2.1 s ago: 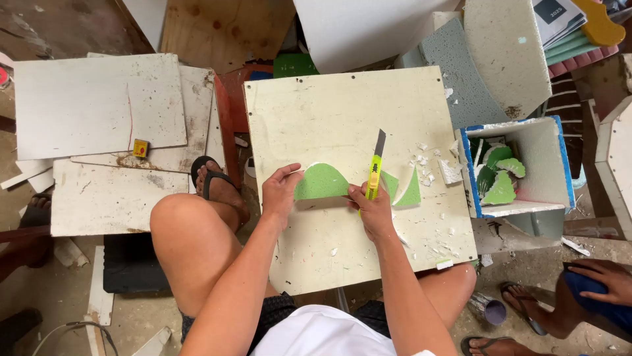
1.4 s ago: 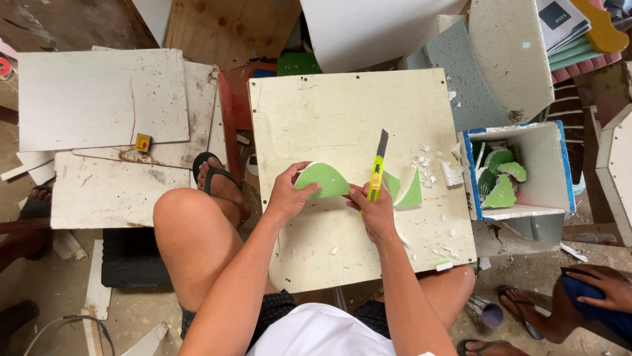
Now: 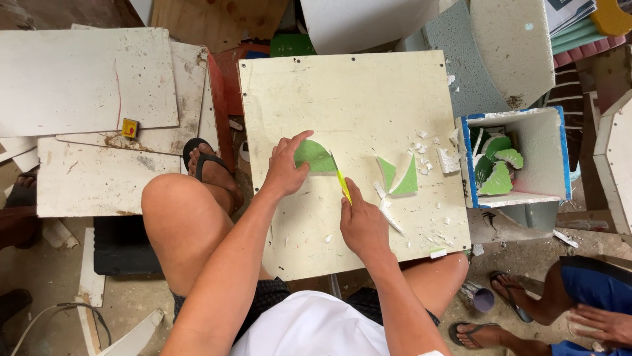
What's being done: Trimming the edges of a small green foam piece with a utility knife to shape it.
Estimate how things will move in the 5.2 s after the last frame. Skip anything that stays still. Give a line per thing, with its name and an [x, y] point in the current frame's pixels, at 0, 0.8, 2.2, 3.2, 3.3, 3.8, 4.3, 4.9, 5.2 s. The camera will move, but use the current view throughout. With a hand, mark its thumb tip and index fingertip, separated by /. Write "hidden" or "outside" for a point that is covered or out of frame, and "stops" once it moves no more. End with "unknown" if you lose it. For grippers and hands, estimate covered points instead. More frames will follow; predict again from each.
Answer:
green curved foam piece: [314, 156] [311, 167] [323, 163] [329, 156] [327, 155] [325, 163] [319, 166] [331, 179] [330, 162]
yellow utility knife: [342, 180] [360, 178] [350, 163] [377, 140] [379, 141] [356, 139] [366, 163] stops
left hand: [303, 167]/[309, 135] [300, 172]/[277, 149] [324, 168]/[307, 129] [321, 166]/[298, 146] [321, 165]/[306, 149] [330, 177]/[313, 147] [318, 169]/[307, 151] [332, 172]/[326, 156] [322, 165]/[316, 152]
right hand: [347, 201]/[347, 182] [363, 196]/[361, 188] [350, 176]/[350, 169] [380, 149]/[372, 140] [380, 149]/[373, 141] [358, 153]/[351, 143] [368, 183]/[369, 173] [345, 181]/[358, 165] [364, 185]/[369, 167]

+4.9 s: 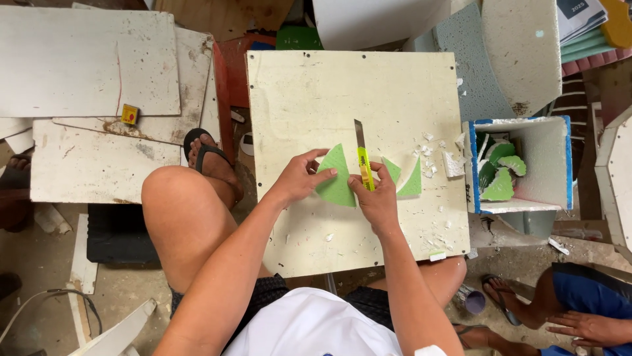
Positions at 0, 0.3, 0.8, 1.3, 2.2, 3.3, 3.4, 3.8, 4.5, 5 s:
green curved foam piece: [335, 178] [334, 161] stops
yellow utility knife: [363, 160] [369, 161] [339, 173] [337, 172] [340, 173] [357, 173] stops
left hand: [336, 171]/[330, 154] [326, 164]/[320, 150] [325, 164]/[322, 148] [325, 160]/[322, 147] [330, 165]/[326, 153] [326, 162]/[323, 150] [326, 162]/[323, 150] [330, 161]/[324, 147] [331, 163]/[325, 151] [332, 165]/[326, 154]
right hand: [349, 180]/[362, 165] [369, 186]/[374, 169] [342, 203]/[346, 174] [341, 205]/[344, 177] [344, 204]/[347, 178] [362, 202]/[364, 176] [361, 202]/[362, 177] [360, 200]/[362, 176] [365, 200]/[365, 178] [364, 195]/[363, 175]

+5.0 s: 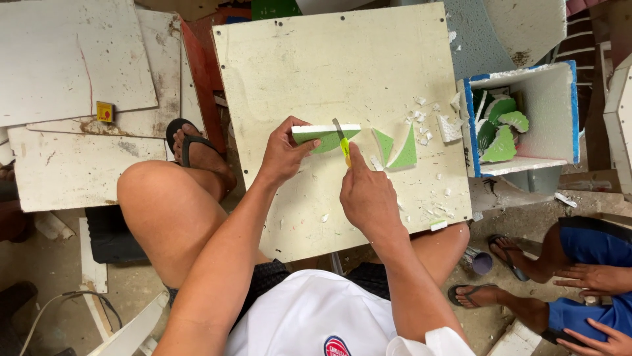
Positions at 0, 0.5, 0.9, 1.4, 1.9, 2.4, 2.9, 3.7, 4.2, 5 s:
green curved foam piece: [324, 137] [338, 160] [320, 167] [317, 158] stops
yellow utility knife: [344, 145] [367, 177] [416, 175] [354, 180] [340, 173] [337, 175] [335, 172] [335, 170] [337, 173] [339, 179]
left hand: [319, 143]/[311, 131] [332, 159]/[327, 143] [317, 163]/[316, 141] [314, 152]/[310, 124] [314, 152]/[309, 119] [322, 152]/[316, 146] [322, 154]/[316, 146] [321, 159]/[317, 144] stops
right hand: [353, 171]/[351, 149] [381, 205]/[377, 177] [419, 201]/[412, 193] [358, 196]/[348, 200] [342, 188]/[344, 171] [340, 192]/[342, 175] [338, 190]/[341, 172] [339, 187]/[342, 172] [342, 191]/[346, 177] [346, 195]/[349, 182]

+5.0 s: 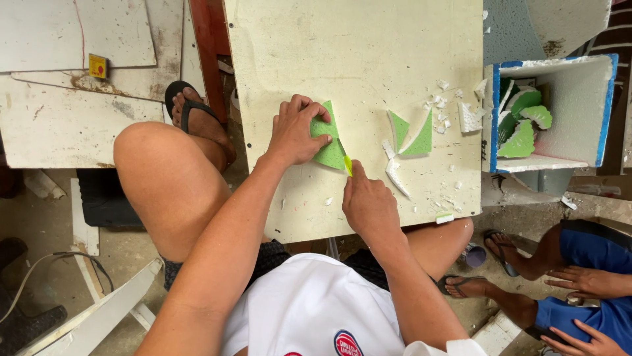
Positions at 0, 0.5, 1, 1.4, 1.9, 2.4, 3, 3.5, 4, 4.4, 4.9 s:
yellow utility knife: [348, 163] [357, 165] [348, 158] [346, 158] [344, 149] [346, 154] [359, 158] [346, 158] [344, 151] [347, 155] [350, 156]
left hand: [330, 140]/[327, 123] [328, 141]/[325, 124] [340, 142]/[327, 124] [338, 141]/[326, 123] [332, 143]/[327, 123] [331, 142]/[327, 124] [331, 145]/[325, 124] [338, 142]/[326, 123] [332, 143]/[326, 124] [332, 144]/[326, 124] [332, 143]/[316, 95]
right hand: [354, 181]/[358, 167] [360, 182]/[364, 169] [348, 175]/[350, 159] [347, 174]/[350, 159] [347, 167]/[351, 154] [353, 170]/[357, 159] [363, 175]/[367, 162] [348, 175]/[350, 162] [349, 169]/[352, 159] [356, 170]/[359, 162] [356, 178]/[359, 164]

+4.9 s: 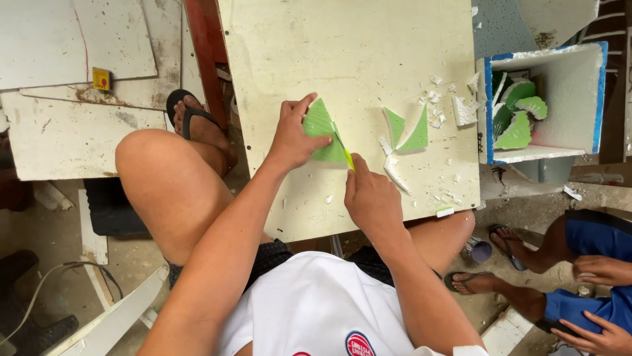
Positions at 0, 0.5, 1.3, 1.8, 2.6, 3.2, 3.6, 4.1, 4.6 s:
green curved foam piece: [324, 133] [325, 134] [325, 157] [329, 133] [321, 127] stops
yellow utility knife: [347, 154] [367, 134] [351, 134] [378, 166] [344, 153] [342, 150] [337, 148] stops
small white foam offcut: hidden hidden [340, 153] [331, 166] [317, 188] stops
left hand: [329, 142]/[312, 97] [328, 144]/[318, 120] [333, 167]/[336, 141] [333, 143]/[326, 125] [325, 139]/[324, 121] [329, 140]/[327, 122] [327, 138]/[324, 123] stops
right hand: [353, 175]/[357, 162] [356, 159]/[361, 146] [342, 163]/[349, 152] [365, 184]/[368, 182] [345, 175]/[351, 153] [343, 175]/[349, 149] [342, 179]/[344, 152] [341, 179]/[343, 152] [340, 173]/[344, 147]

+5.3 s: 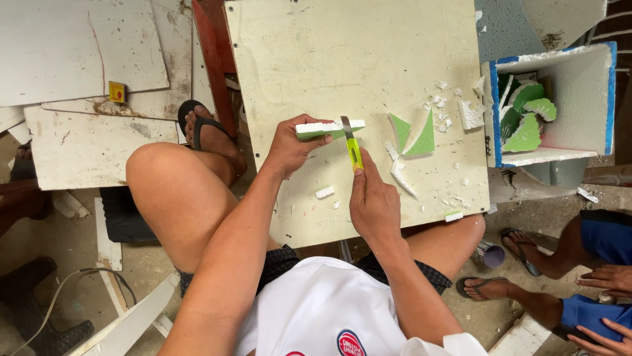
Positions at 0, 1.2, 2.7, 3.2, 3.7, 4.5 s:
yellow utility knife: [353, 147] [393, 142] [364, 163] [338, 144] [331, 147] [331, 148]
left hand: [332, 142]/[327, 131] [336, 142]/[330, 126] [321, 126]/[314, 118] [320, 123]/[316, 120] [320, 122]/[317, 121] [323, 125]/[318, 125]
right hand: [362, 173]/[361, 153] [385, 162]/[382, 153] [370, 191]/[369, 172] [344, 177]/[348, 147] [338, 181]/[341, 149] [339, 184]/[341, 151]

